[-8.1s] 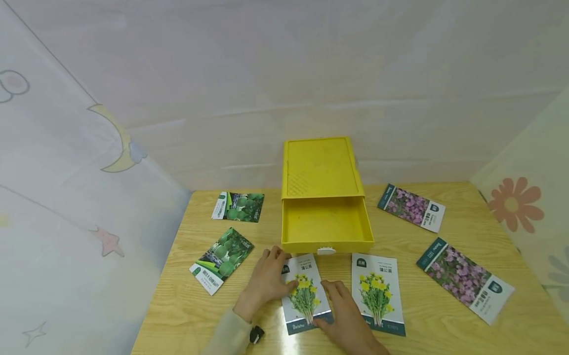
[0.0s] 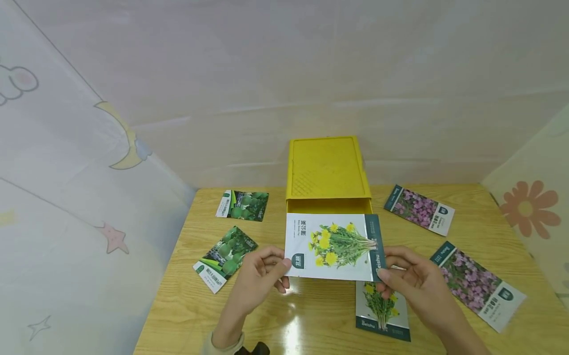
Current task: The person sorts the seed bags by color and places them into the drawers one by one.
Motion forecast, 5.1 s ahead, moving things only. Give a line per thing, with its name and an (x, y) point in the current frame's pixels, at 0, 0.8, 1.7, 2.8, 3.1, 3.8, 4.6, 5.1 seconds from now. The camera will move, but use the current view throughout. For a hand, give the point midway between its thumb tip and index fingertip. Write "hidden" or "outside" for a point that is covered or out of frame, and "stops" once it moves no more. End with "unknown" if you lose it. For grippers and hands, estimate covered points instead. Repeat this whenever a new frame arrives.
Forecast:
yellow dandelion seed bag: (334, 247) (334, 232) (333, 223) (330, 211) (329, 208) (328, 213) stops
left hand: (296, 266) (298, 251) (296, 244) (298, 227) (298, 222) (296, 221) (288, 233) (290, 250)
right hand: (388, 264) (388, 254) (385, 246) (380, 227) (377, 221) (379, 216) (389, 225) (391, 239)

